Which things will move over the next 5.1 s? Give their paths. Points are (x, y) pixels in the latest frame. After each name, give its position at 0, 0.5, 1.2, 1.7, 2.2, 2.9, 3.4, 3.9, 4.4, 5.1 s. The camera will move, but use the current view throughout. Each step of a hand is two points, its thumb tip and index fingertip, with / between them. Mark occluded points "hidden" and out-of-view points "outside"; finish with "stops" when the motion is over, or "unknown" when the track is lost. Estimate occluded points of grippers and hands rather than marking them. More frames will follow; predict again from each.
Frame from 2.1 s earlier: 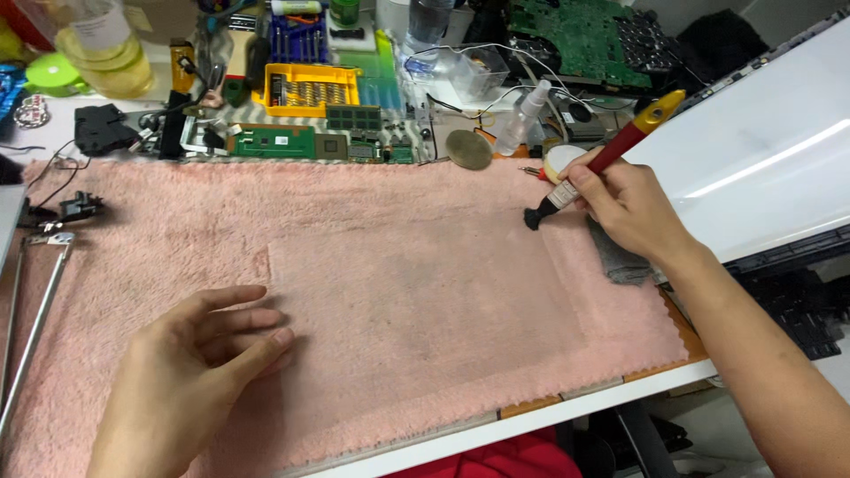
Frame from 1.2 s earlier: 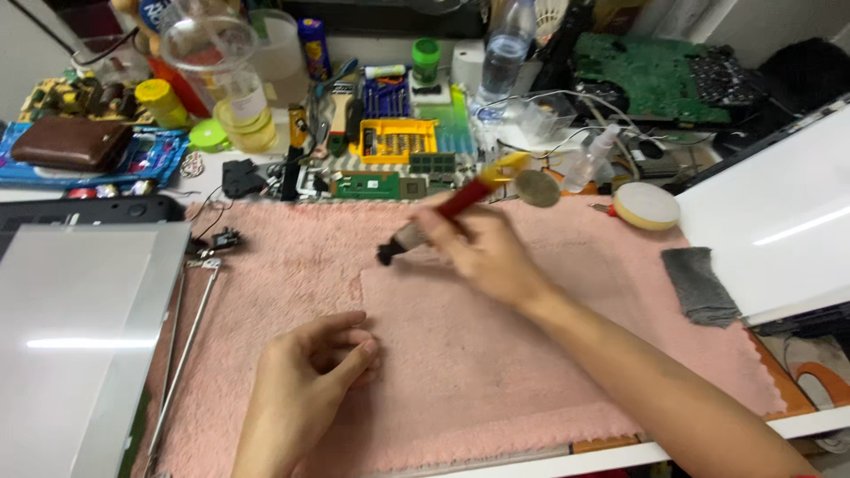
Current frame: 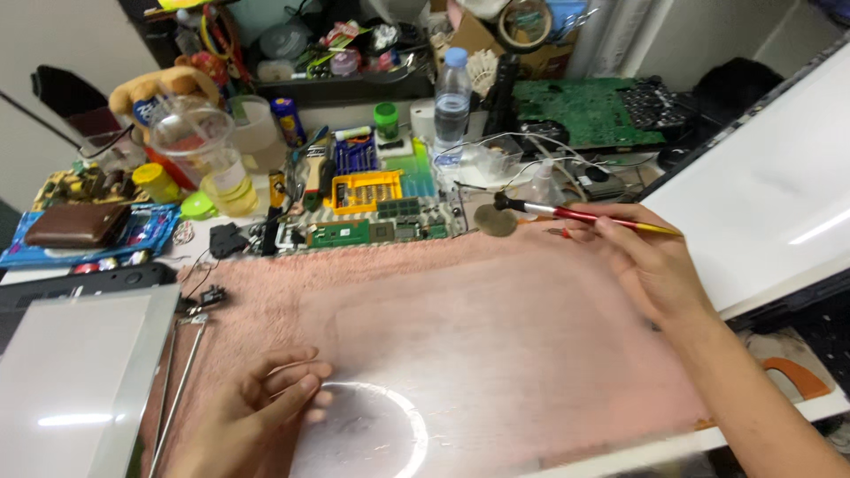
red and yellow handled paintbrush: (584, 218) (541, 234) (533, 246) stops
round olive-green sponge pad: (495, 219) (495, 219) (495, 219) (489, 217) (495, 197) (533, 250) (349, 332) (363, 334) (434, 337) (609, 354)
translucent plastic sheet: (485, 372) (481, 359) (469, 366) (461, 371) (463, 367) (471, 369) (462, 364) (465, 365) (473, 364) (467, 374)
right hand: (597, 223)/(581, 209) (552, 261)/(537, 231) (606, 246)/(588, 234) (504, 242)/(483, 225) (488, 220)/(486, 176) (524, 260)/(517, 227) (342, 362)/(354, 339) (349, 359)/(332, 349) (426, 363)/(405, 353) (605, 379)/(582, 345)

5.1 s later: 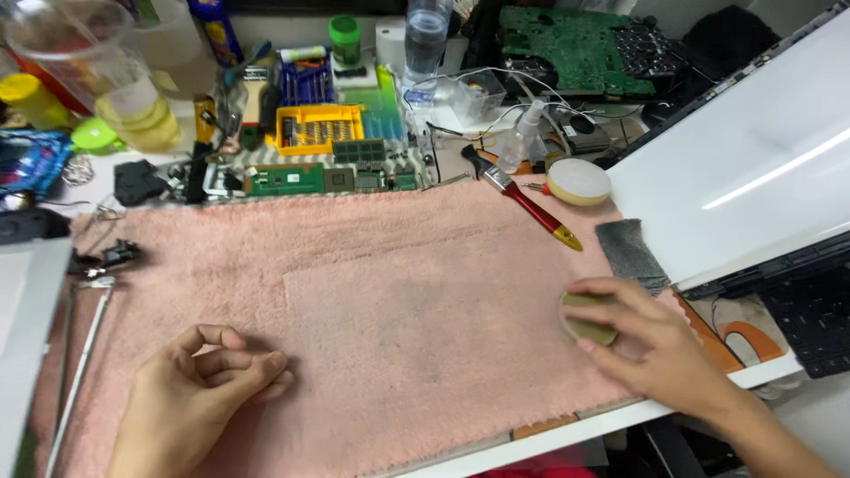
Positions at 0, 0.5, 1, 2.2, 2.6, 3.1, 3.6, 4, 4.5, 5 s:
round olive-green sponge pad: (587, 319) (447, 307) (298, 339) (400, 353) (365, 374) (544, 329) (365, 421) (576, 351) (634, 309) (610, 305)
translucent plastic sheet: (438, 339) (375, 346) (437, 327) (441, 330) (434, 322) (426, 336) (442, 330) (426, 337) (448, 312) (461, 292)
left hand: (266, 359)/(238, 351) (181, 361)/(137, 374) (274, 356)/(255, 353) (272, 373)/(267, 344) (273, 369)/(268, 349) (277, 369)/(273, 348) (285, 372)/(273, 362) (272, 366)/(256, 332) (274, 366)/(273, 329) (268, 365)/(261, 326)
right hand: (584, 345)/(563, 311) (448, 335)/(423, 290) (297, 370)/(268, 334) (397, 385)/(371, 344) (356, 404)/(338, 372) (527, 345)/(517, 313) (355, 449)/(335, 423) (563, 372)/(546, 348) (673, 295)/(622, 271) (666, 274)/(603, 257)

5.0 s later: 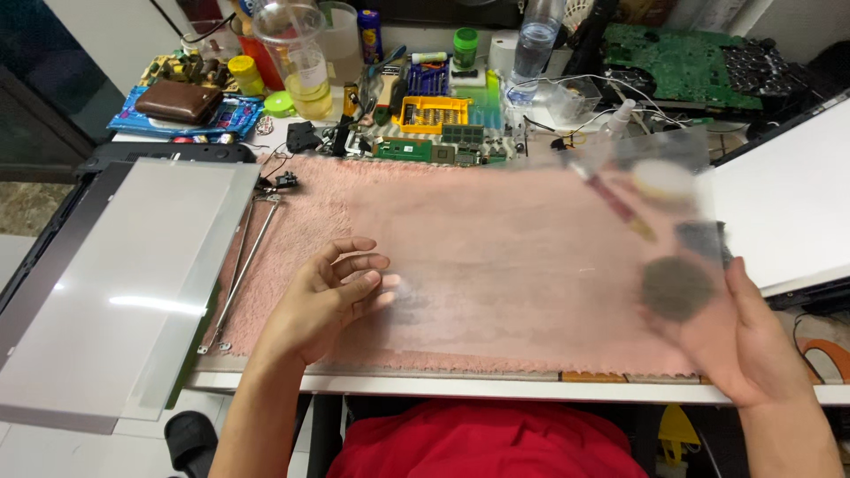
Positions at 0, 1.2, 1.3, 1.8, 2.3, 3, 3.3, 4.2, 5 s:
round olive-green sponge pad: (676, 288) (431, 225) (407, 216) (400, 223) (405, 225) (408, 268) (417, 324) (455, 312) (503, 310)
translucent plastic sheet: (531, 266) (507, 270) (500, 264) (516, 270) stops
left hand: (372, 276)/(370, 249) (359, 246)/(375, 196) (356, 248)/(368, 188) (382, 260)/(369, 186) (382, 261)/(371, 185) (373, 259)/(386, 205) (385, 255)/(397, 220) (393, 258)/(400, 223) (437, 271)/(430, 232)
right hand: (737, 261)/(676, 247) (416, 249)/(412, 200) (395, 244)/(389, 190) (391, 241)/(383, 217) (399, 246)/(387, 210) (401, 285)/(387, 254) (410, 350)/(395, 313) (445, 332)/(436, 282) (492, 332)/(491, 279)

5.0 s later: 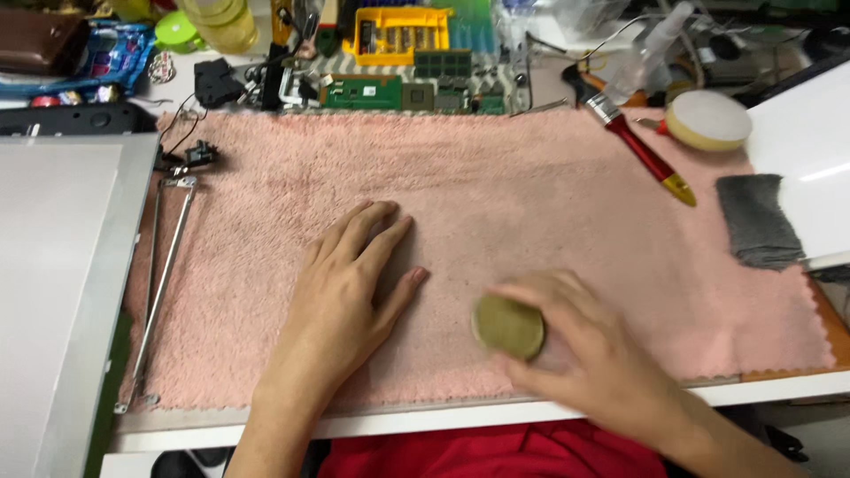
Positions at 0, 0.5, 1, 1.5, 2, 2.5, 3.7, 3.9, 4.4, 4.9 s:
round olive-green sponge pad: (509, 325) (561, 310) (595, 195) (664, 321) (466, 318) (385, 340) (683, 290) (702, 273) (372, 293) (447, 286)
left hand: (420, 273)/(407, 219) (419, 280)/(405, 221) (414, 278)/(404, 225) (410, 280)/(397, 228) (392, 288)/(377, 241) (385, 268)/(375, 233) (377, 277)/(372, 236) (378, 290)/(375, 239) (388, 342)/(358, 209) (393, 344)/(356, 206)
right hand: (496, 351)/(492, 286) (547, 341)/(549, 302) (571, 215)/(575, 169) (647, 347)/(647, 284) (479, 358)/(478, 313) (369, 381)/(352, 354) (666, 324)/(667, 314) (682, 306)/(669, 290) (365, 331)/(346, 307) (443, 320)/(418, 286)

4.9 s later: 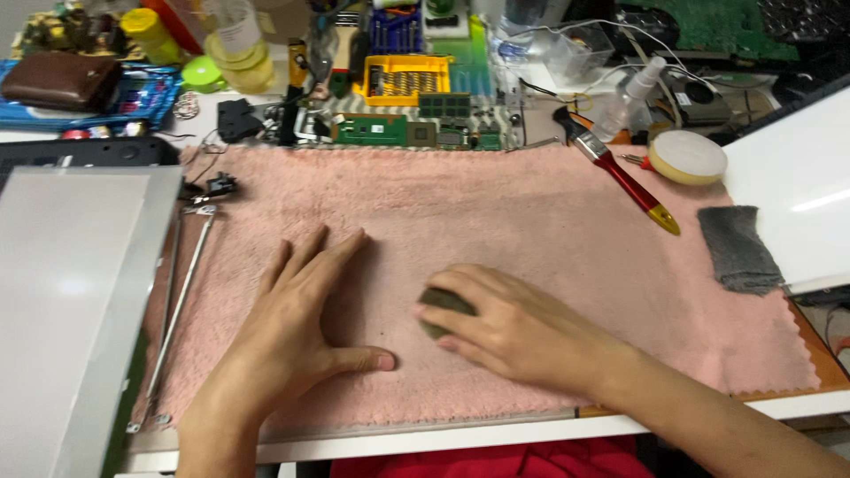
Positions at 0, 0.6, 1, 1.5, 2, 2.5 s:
round olive-green sponge pad: (448, 312) (666, 291) (466, 282) (387, 289) (646, 264) (594, 253)
left hand: (394, 369)/(362, 235) (389, 363)/(368, 236) (405, 361)/(374, 230) (391, 379)/(356, 234) (386, 378)/(363, 239) (406, 350)/(370, 229)
right hand: (444, 345)/(420, 312) (645, 316)/(629, 272) (438, 314)/(425, 261) (367, 319)/(360, 298) (624, 280)/(608, 261) (569, 276)/(561, 238)

